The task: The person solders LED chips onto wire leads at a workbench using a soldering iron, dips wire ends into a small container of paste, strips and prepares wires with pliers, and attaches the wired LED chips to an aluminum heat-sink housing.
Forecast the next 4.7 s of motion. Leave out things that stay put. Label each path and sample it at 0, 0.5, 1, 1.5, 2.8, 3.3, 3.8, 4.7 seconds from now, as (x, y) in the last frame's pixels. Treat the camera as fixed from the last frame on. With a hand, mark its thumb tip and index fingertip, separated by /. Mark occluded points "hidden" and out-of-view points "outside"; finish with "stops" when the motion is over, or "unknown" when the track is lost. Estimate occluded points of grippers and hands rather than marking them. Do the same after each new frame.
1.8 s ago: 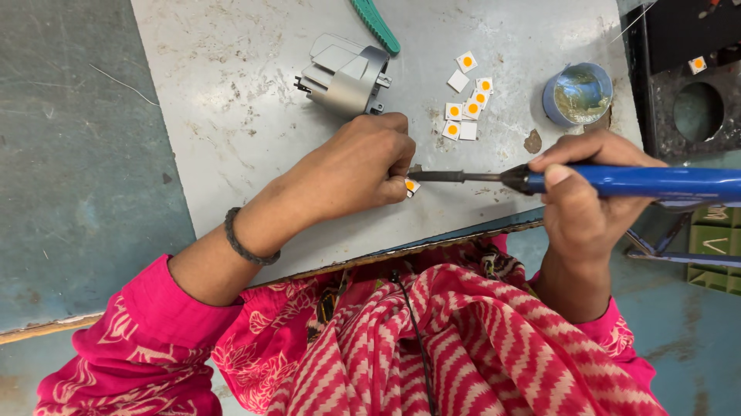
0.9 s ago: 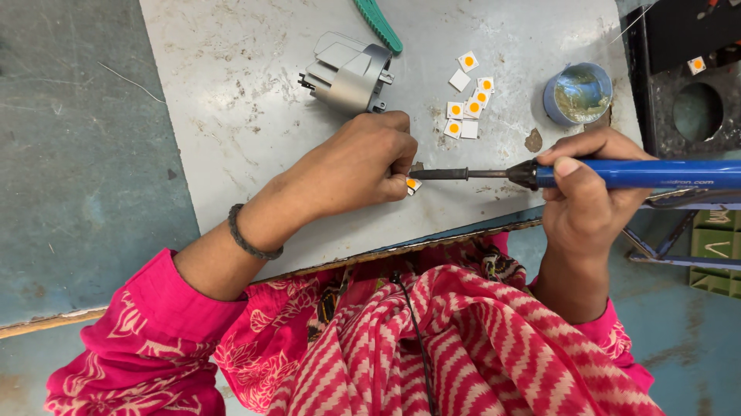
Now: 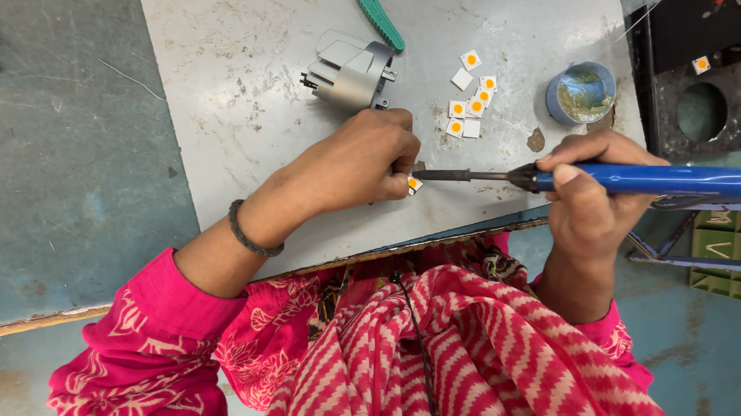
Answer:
blue soldering iron: (591, 178) (591, 162) outside hidden hidden hidden hidden hidden
white and yellow LED chip: (413, 184) (402, 173) (405, 204) (460, 206) (436, 193) (432, 175) (427, 162) (434, 145)
left hand: (401, 180)/(394, 170) (391, 172)/(382, 166) (394, 202)/(389, 192) (444, 208)/(438, 196) (422, 198)/(423, 186) (415, 170)/(405, 166) (410, 168)/(410, 157) (415, 149)/(416, 141)
right hand: (574, 163)/(557, 162) (588, 152)/(573, 151) outside outside (448, 188)/(456, 141) (441, 186)/(451, 158) (428, 178)/(439, 165) (430, 163)/(434, 150)

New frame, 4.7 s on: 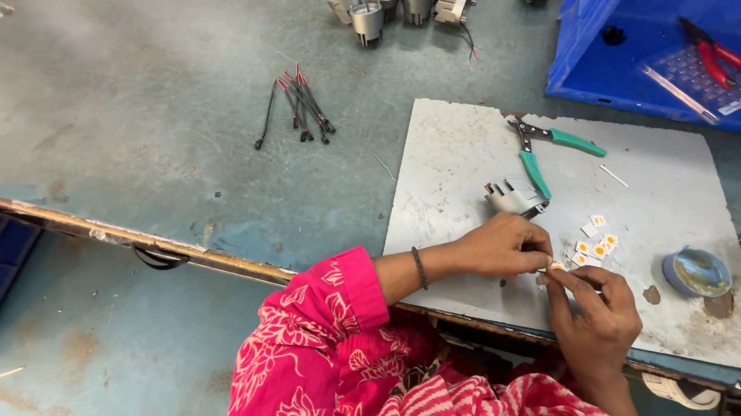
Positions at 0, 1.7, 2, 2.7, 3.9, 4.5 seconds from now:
black and red wire lead: hidden hidden hidden (433, 71) (518, 247) (515, 230)
green-handled wire stripper: (544, 148) (544, 148) (544, 148) (544, 148) hidden (639, 197)
right hand: (549, 280)/(557, 268) (592, 345)/(611, 332) (593, 373)/(612, 364) (534, 293)/(541, 279) unknown

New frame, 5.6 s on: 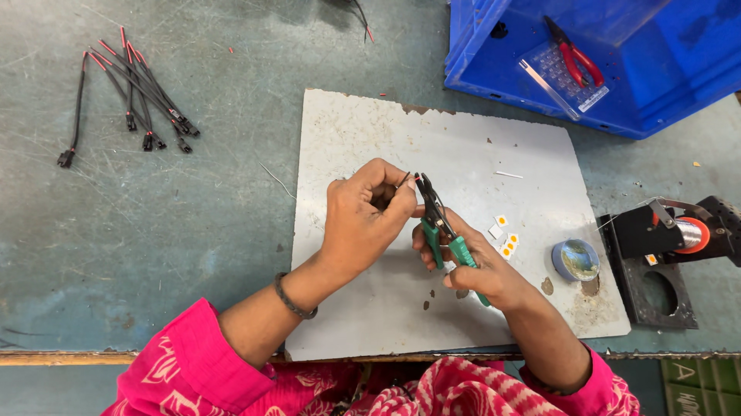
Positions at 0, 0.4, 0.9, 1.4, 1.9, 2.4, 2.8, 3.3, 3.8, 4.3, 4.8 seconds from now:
aluminum heat-sink housing: hidden hidden hidden hidden (349, 200) hidden hidden hidden (363, 178) stops
black and red wire lead: (402, 181) (405, 184) (405, 183) (405, 181) (330, 131) (404, 188) (398, 184) (404, 192) stops
green-handled wire stripper: (443, 231) (447, 233) (446, 233) (448, 233) (626, 176) (463, 215) (440, 236) stops
left hand: (411, 182)/(406, 192) (412, 185)/(407, 194) (412, 185)/(405, 195) (411, 183)/(406, 194) (366, 139)/(366, 152) (402, 191)/(401, 194) (402, 190)/(396, 182) (400, 192)/(398, 194) (399, 191)/(397, 188) (402, 194)/(397, 199) (401, 192)/(397, 198)
right hand: (454, 284)/(411, 217) (453, 281)/(416, 222) (451, 279)/(420, 226) (449, 270)/(426, 231) (522, 202)/(526, 152) (474, 268)/(438, 194) (458, 284)/(412, 223) (459, 285)/(410, 220) (453, 280)/(408, 221) (449, 280)/(413, 230) (449, 278)/(415, 230)

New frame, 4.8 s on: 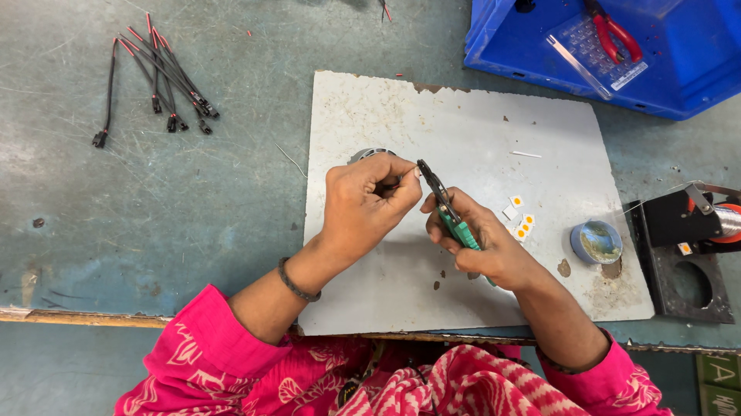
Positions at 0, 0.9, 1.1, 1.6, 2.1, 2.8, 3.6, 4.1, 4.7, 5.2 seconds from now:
aluminum heat-sink housing: (373, 157) (385, 174) (375, 172) (374, 185) (399, 210) (423, 201) stops
black and red wire lead: (413, 171) (409, 183) (409, 186) (426, 215) (445, 264) (436, 278) (411, 246) (445, 254) (453, 265) (453, 265)
green-handled wire stripper: (454, 218) (631, 159) (527, 136) (437, 115) (441, 134) stops
small blue paste container: (595, 242) (595, 242) (595, 242) (595, 242) (595, 242) (595, 242) (595, 242) (498, 248) (483, 251) (479, 253)
left hand: (413, 172)/(408, 179) (395, 167)/(391, 175) (408, 185)/(402, 193) (420, 221)/(421, 215) (436, 274)/(433, 269) (423, 289)/(431, 277) (411, 251)/(410, 246) (444, 256)/(440, 253) (447, 268)/(441, 261) (446, 268)/(442, 259)
right hand: (461, 261)/(428, 213) (570, 183)/(594, 91) (507, 195)/(510, 111) (407, 136)/(419, 83) (478, 271)/(475, 262) (448, 287)/(452, 276) (545, 271)/(636, 233) (466, 271)/(555, 229) (463, 279)/(549, 250) (459, 277)/(545, 261)

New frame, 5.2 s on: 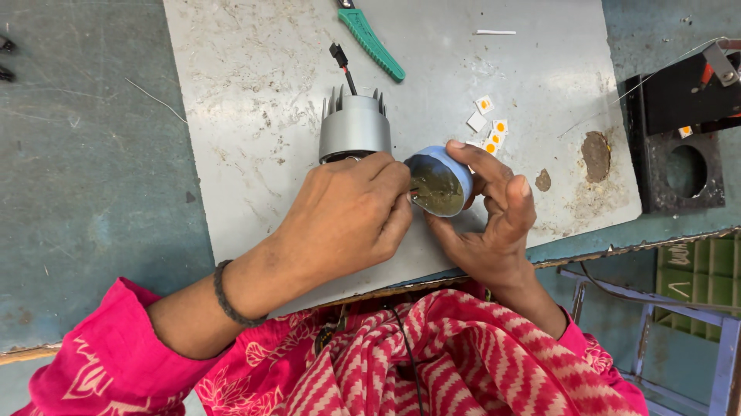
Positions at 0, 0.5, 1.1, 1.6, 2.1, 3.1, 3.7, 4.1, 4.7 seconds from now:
aluminum heat-sink housing: (354, 128) (354, 128) (354, 128) (354, 128) (354, 128) (354, 128) (383, 138) stops
black and red wire lead: (411, 194) (413, 193) (407, 188) (398, 187) (397, 191) (392, 191) (393, 208) (405, 220) (401, 217)
small blue paste container: (438, 181) (434, 183) (444, 175) (444, 178) (440, 182) (509, 166) (592, 167) stops
white and yellow LED chip: (468, 168) (468, 168) (468, 168) (468, 168) (468, 168) (468, 168) (468, 168) (438, 207) (424, 228)
white and yellow LED chip: (471, 152) (471, 152) (471, 152) (471, 152) (471, 152) (471, 152) (471, 152) (434, 191) (432, 192)
left hand: (404, 199)/(397, 190) (405, 202)/(399, 191) (405, 193)/(400, 186) (406, 195)/(396, 185) (399, 198)/(390, 189) (393, 197)/(387, 190) (391, 213)/(383, 208) (400, 228)/(395, 219) (398, 227)/(388, 218)
right hand: (424, 201)/(520, 183) (423, 202)/(511, 185) (425, 202)/(537, 153) (425, 201)/(542, 155) (423, 204)/(535, 162) (472, 192)/(607, 138) (482, 190)/(501, 152) (458, 205)/(484, 167) (436, 232)/(446, 189)

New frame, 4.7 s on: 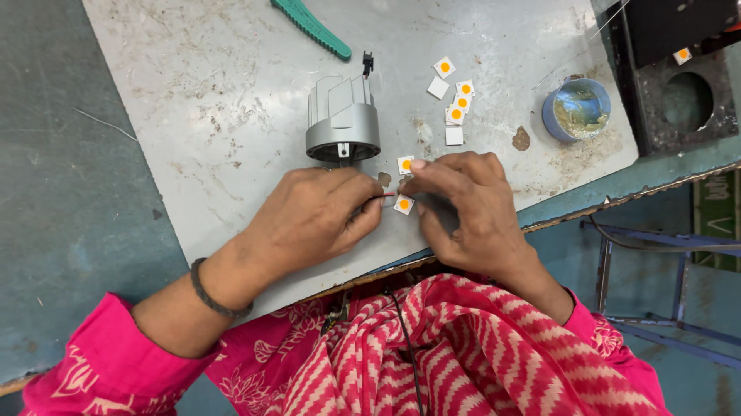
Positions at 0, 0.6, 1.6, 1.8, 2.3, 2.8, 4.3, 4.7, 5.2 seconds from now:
blue soldering iron: hidden hidden hidden hidden hidden hidden (665, 222) (612, 233) (589, 232)
black and red wire lead: (381, 196) (380, 212) (356, 176) (352, 174) (351, 165) (376, 212) (394, 207) (368, 162) (369, 161)
left hand: (379, 207)/(367, 199) (376, 220)/(374, 207) (378, 222)/(359, 226) (376, 222)/(359, 223) (379, 218)/(362, 217) (376, 216)/(363, 211) (390, 214)/(382, 204) (391, 214)/(382, 210) (389, 213)/(383, 210)
right hand: (423, 206)/(419, 160) (406, 219)/(420, 168) (690, 179)/(699, 165) unknown

